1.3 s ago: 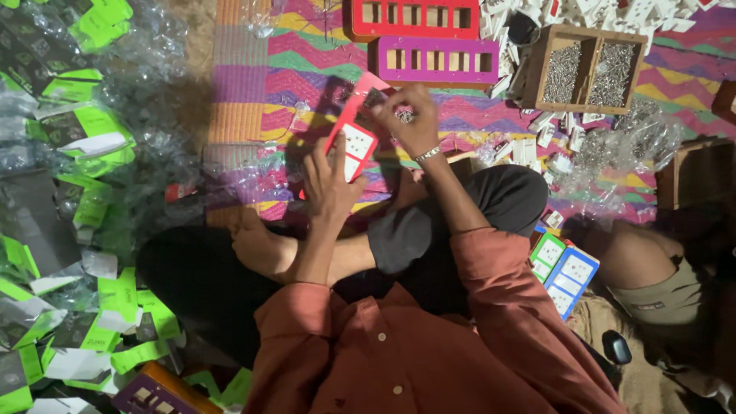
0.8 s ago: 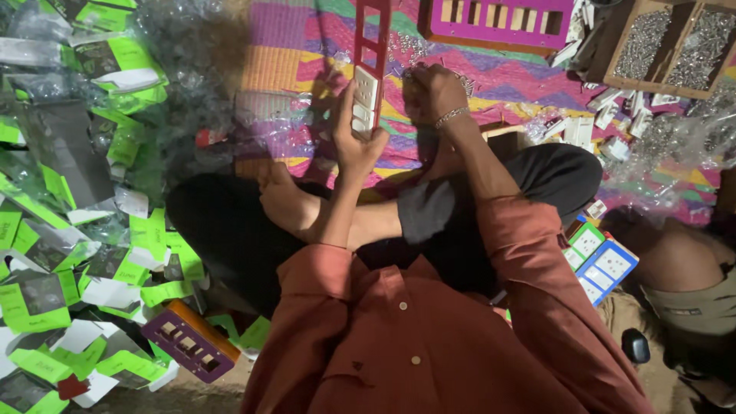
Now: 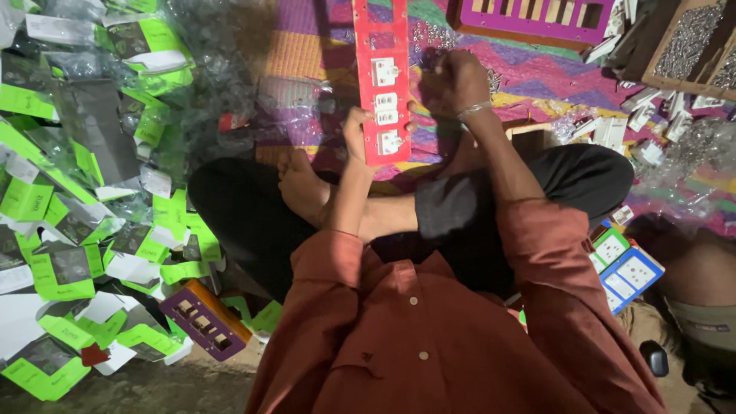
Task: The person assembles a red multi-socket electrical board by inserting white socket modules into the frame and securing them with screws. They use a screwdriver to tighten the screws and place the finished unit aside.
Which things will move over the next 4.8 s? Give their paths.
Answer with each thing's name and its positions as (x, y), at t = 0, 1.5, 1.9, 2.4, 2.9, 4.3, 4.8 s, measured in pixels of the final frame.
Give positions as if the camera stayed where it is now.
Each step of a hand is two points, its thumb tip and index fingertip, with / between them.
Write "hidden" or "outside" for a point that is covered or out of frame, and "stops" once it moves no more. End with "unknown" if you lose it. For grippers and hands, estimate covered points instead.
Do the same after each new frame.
red switchboard plate with white sockets: (383, 71) (394, 76) (398, 77) (399, 79) (388, 75) (383, 77) (394, 66)
left hand: (366, 113)/(399, 82) (372, 110)/(404, 89) (376, 111)/(406, 92) (376, 112)/(407, 94) (365, 112)/(394, 86) (360, 111)/(394, 85) (396, 115)/(381, 74)
right hand: (437, 76)/(441, 63) (412, 85)/(415, 77) (417, 81)/(416, 70) (419, 82)/(417, 71) (413, 98)/(410, 79) (418, 90)/(397, 66) (450, 76)/(452, 66)

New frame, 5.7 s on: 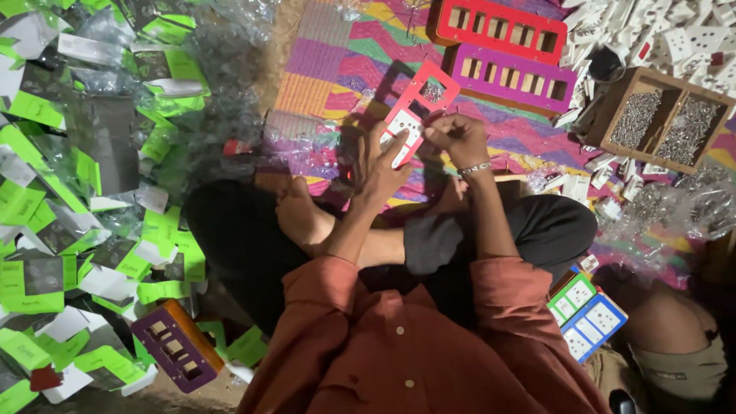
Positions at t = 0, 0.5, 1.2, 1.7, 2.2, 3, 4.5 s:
red switchboard plate with white sockets: (405, 129) (406, 131) (394, 119) (374, 112) (392, 115) (404, 116) (404, 117)
left hand: (409, 166)/(407, 132) (410, 167)/(409, 133) (402, 154)/(401, 121) (389, 144)/(375, 112) (389, 149)/(380, 114) (398, 152)/(397, 118) (397, 150)/(397, 122)
right hand: (431, 131)/(434, 128) (421, 135)/(422, 135) (451, 104)/(450, 114) (420, 124)/(425, 117) (416, 126)/(427, 119) (410, 123)/(412, 116) (410, 126)/(408, 117)

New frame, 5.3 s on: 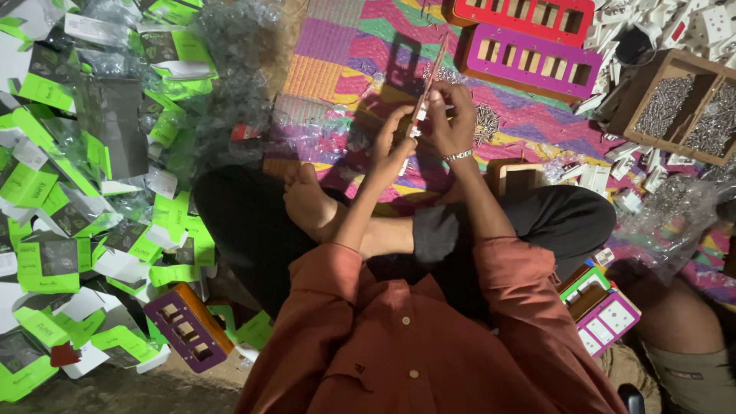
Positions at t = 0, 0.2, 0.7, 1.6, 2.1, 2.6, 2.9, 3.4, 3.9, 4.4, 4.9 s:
red switchboard plate with white sockets: (421, 106) (420, 108) (424, 111) (422, 109) (410, 104) (413, 104) (413, 104) (415, 104) (412, 102) (402, 103) (405, 101)
right hand: (433, 97)/(431, 89) (432, 101)/(427, 92) (433, 104)/(430, 95) (435, 100)/(430, 94) (417, 116)/(416, 105) (419, 111)/(419, 105) (417, 112)/(419, 108) (420, 111)/(419, 106) (420, 112)/(420, 108) (431, 94)/(430, 96) (419, 104)/(417, 120)

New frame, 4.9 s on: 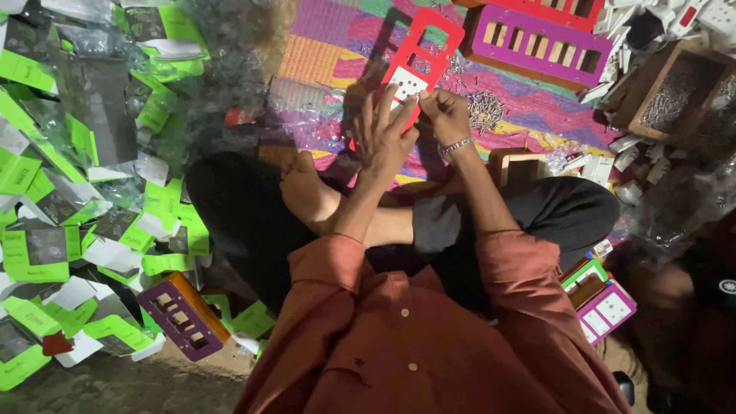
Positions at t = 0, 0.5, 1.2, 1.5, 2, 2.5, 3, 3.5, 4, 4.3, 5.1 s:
red switchboard plate with white sockets: (406, 86) (404, 88) (392, 94) (393, 97) (400, 94) (407, 96) stops
left hand: (412, 132)/(413, 97) (406, 133)/(413, 101) (392, 132)/(399, 107) (396, 137)/(400, 109) (406, 136)/(407, 105) (407, 136)/(413, 110) stops
right hand: (421, 90)/(419, 106) (421, 89)/(421, 101) (473, 73)/(463, 79) (468, 97)/(474, 94) (464, 90)/(469, 92) (429, 107)/(430, 109) (419, 119)/(425, 105) (478, 102)/(482, 101) (474, 96)/(476, 95) (477, 94)/(478, 91) (470, 97)/(475, 95)

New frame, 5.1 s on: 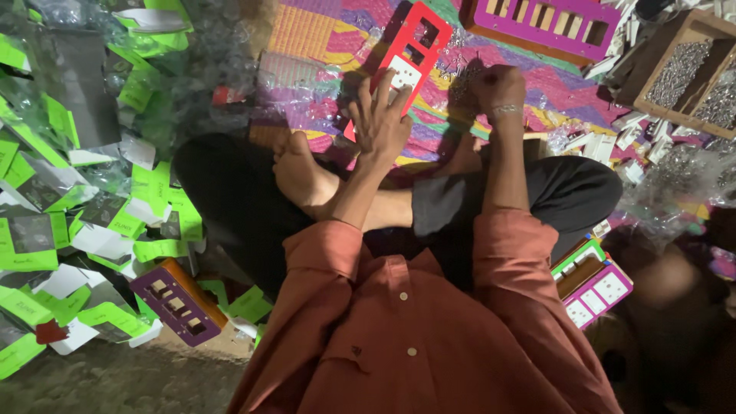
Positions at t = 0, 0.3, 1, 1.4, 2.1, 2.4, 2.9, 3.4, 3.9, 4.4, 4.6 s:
left hand: (405, 119)/(408, 89) (405, 119)/(412, 91) (405, 120)/(412, 92) (405, 118)/(417, 86) (398, 97)/(390, 59) (397, 92)/(387, 57) (405, 95)/(402, 61) (409, 96)/(404, 64) (406, 92)/(405, 64) (391, 95)/(389, 66) (393, 95)/(392, 68)
right hand: (470, 73)/(475, 71) (437, 79)/(436, 75) (424, 85)/(422, 82) (420, 85)/(427, 86) (423, 71)/(427, 58) (435, 51)/(441, 50) (414, 65)/(417, 59) (415, 65)/(418, 62) (419, 68)/(420, 66) (405, 74)/(406, 61) (405, 71)/(406, 62)

